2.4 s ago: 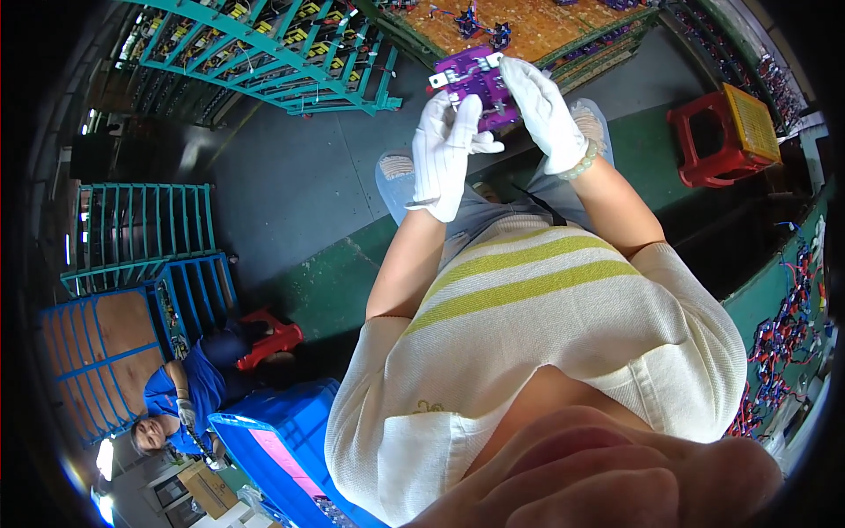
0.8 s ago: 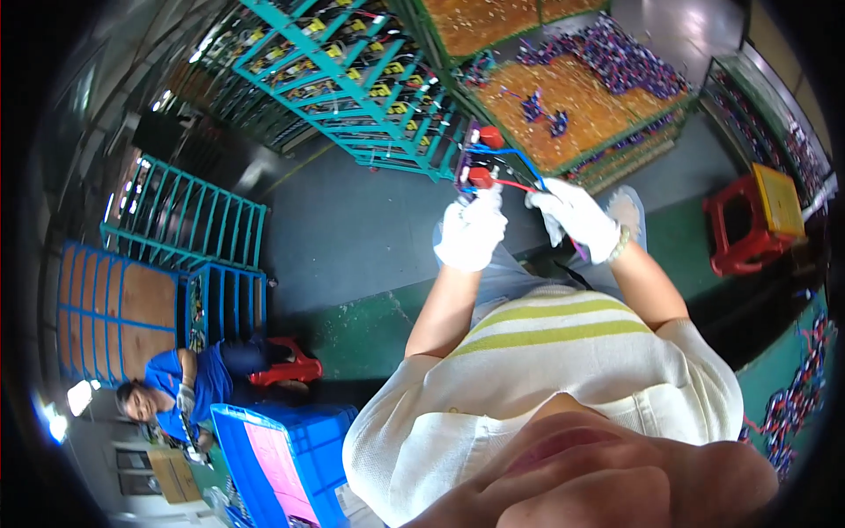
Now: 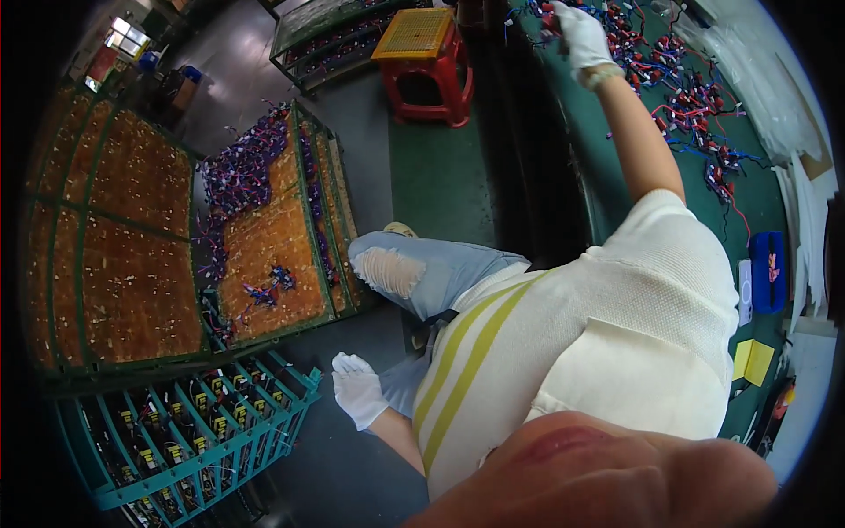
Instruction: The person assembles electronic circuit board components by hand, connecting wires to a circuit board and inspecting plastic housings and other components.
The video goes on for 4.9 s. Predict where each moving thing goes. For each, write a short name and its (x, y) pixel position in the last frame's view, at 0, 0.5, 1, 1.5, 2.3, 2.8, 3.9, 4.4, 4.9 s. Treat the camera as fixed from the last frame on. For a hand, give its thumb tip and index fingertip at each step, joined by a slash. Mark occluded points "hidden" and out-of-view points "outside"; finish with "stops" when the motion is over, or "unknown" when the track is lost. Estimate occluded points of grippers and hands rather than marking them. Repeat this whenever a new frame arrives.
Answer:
purple circuit board with red and blue wires: hidden hidden hidden hidden hidden (254, 280) (241, 256) stops
purple circuit board with red and blue wires: hidden hidden hidden hidden (215, 209) (239, 271) (235, 245) stops
left hand: (333, 376)/(334, 359) (361, 357)/(353, 353) (395, 342)/(387, 335) (357, 309)/(320, 318) (358, 306)/(321, 306) (339, 293)/(340, 293) (339, 309)/(339, 307) (342, 308)/(341, 306) (344, 295)/(334, 294)
right hand: (557, 4)/(550, 16) (575, 47)/(592, 51) (351, 167)/(327, 134) (238, 211)/(246, 176) (246, 198)/(249, 186) (276, 264)/(260, 251) (333, 212)/(347, 208) (339, 209)/(353, 205) (317, 180)/(323, 190)

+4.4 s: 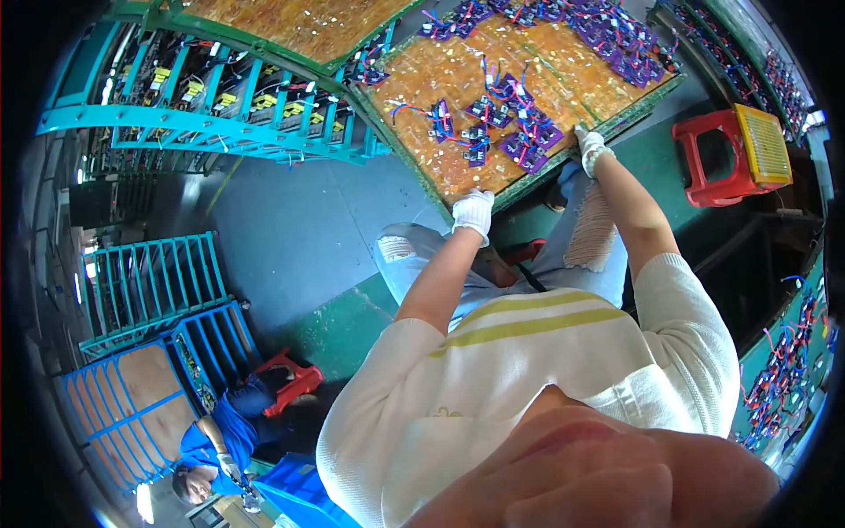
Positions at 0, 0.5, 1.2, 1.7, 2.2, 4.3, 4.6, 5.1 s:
purple circuit board with red and blue wires: (524, 152) (524, 152) (498, 184) (367, 390) (339, 431) (379, 462) (382, 467) (408, 422)
green metal cart with wooden shelves: (515, 86) (531, 74) (494, 96) stops
left hand: (482, 204)/(483, 199) (499, 207)/(495, 195) (499, 211)/(460, 174) (484, 229)/(458, 208) (416, 241)/(392, 237) (414, 239)/(389, 238) (422, 240)/(405, 238) (470, 255)/(444, 240)
right hand: (571, 127)/(579, 137) (601, 109)/(591, 117) (518, 105)/(515, 104) (461, 176)/(449, 183) (455, 147)/(436, 205) (441, 248)/(428, 246) (458, 250)/(455, 269) (478, 210)/(474, 204)

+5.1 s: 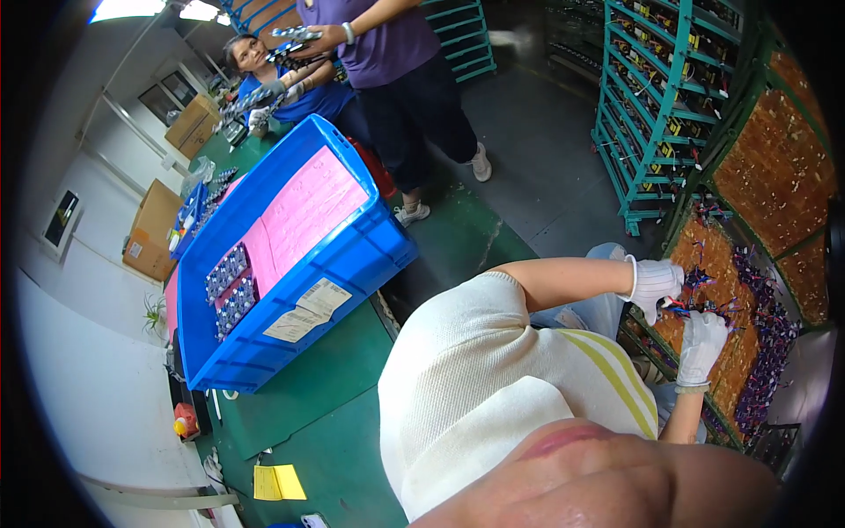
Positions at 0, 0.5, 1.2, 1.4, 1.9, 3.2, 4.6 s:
purple circuit board with red and blue wires: (673, 304) (658, 320) (648, 254) (655, 260) (656, 236) (671, 304) (659, 276)
left hand: (649, 325)/(659, 303) (653, 349)/(644, 327) (659, 230)/(657, 239) (665, 237)/(667, 239) (626, 192)/(637, 215) (689, 262)/(673, 286) (666, 238)/(674, 260)
right hand: (690, 320)/(694, 317) (693, 307)/(700, 295) (692, 310)/(699, 299) (692, 308)/(694, 298) (710, 311)/(711, 300) (719, 286)/(703, 271) (713, 283)/(691, 278)

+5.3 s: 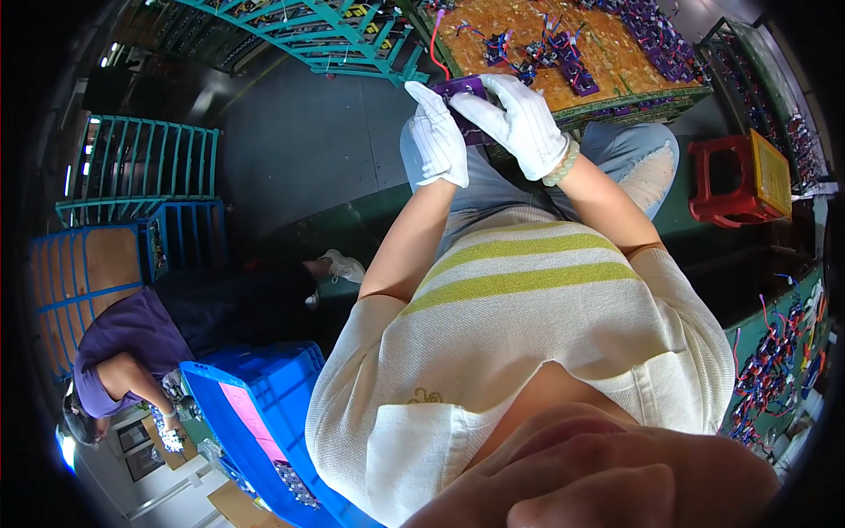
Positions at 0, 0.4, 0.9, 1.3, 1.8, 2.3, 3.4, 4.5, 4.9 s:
purple circuit board with red and blue wires: (465, 108) (472, 109) (477, 116) (484, 114) (464, 88) (478, 94) (488, 103) (473, 89) (443, 90)
left hand: (431, 93)/(417, 91) (448, 111)/(408, 84) (406, 81)/(461, 88) (427, 80)/(462, 94) (427, 81)/(455, 80) (466, 88)/(478, 97) (486, 108)/(497, 104) (444, 108)/(482, 88) (418, 112)/(402, 85)
right hand: (486, 110)/(472, 91) (494, 93)/(493, 81) (505, 93)/(498, 83) (510, 87)/(505, 79) (490, 101)/(489, 98) (513, 88)/(508, 90) (521, 94)/(513, 96) (501, 116)/(492, 108) (481, 116)/(486, 118)

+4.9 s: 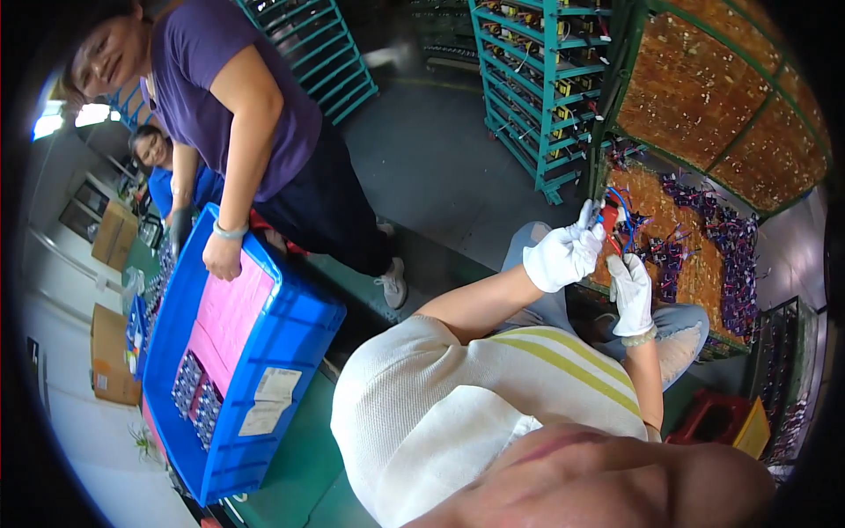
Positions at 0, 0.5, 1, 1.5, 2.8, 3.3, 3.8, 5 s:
purple circuit board with red and blue wires: (606, 224) (616, 217) (633, 244) (774, 383) outside outside hidden hidden
purple circuit board with red and blue wires: (668, 281) (668, 281) (668, 281) (668, 281) (668, 281) (668, 281) (668, 281) (653, 255)
left hand: (583, 224)/(589, 199) (594, 213)/(596, 204) (604, 230)/(626, 274) (570, 246)/(583, 255) (599, 252)/(607, 264) (584, 247)/(596, 256) (587, 276)/(590, 270) (619, 266)/(611, 244)
right hand: (611, 260)/(609, 263) (616, 265)/(623, 257) (664, 267)/(654, 271) (761, 425)/(769, 420) outside outside outside (671, 236)/(663, 238)

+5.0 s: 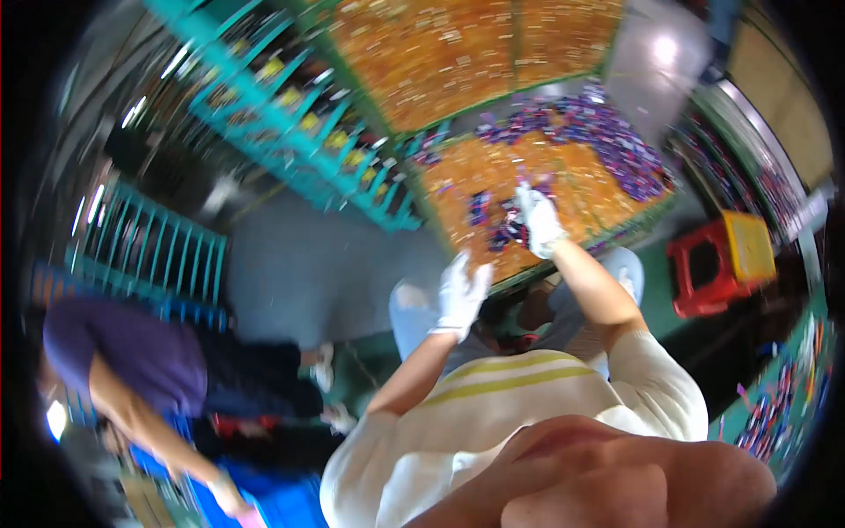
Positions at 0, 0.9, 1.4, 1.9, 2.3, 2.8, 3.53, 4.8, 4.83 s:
purple circuit board with red and blue wires: (520, 222) (490, 286) (481, 320) (451, 299) (445, 286) (440, 311) (466, 306) (504, 314) (502, 313)
left hand: (490, 270)/(471, 253) (484, 293)/(488, 282) (476, 283)/(502, 326) (449, 266)/(449, 263) (350, 249)/(362, 264) (339, 234)/(369, 264) (430, 264)/(451, 274) (516, 291)/(510, 285) (517, 291)/(511, 286)
right hand: (522, 192)/(516, 200) (502, 277)/(495, 304) (510, 275)/(492, 266) (495, 297)/(484, 292) (494, 285)/(512, 283) (460, 332)/(438, 306) (512, 290)/(492, 268) (481, 309)/(470, 271) (481, 302)/(469, 271)

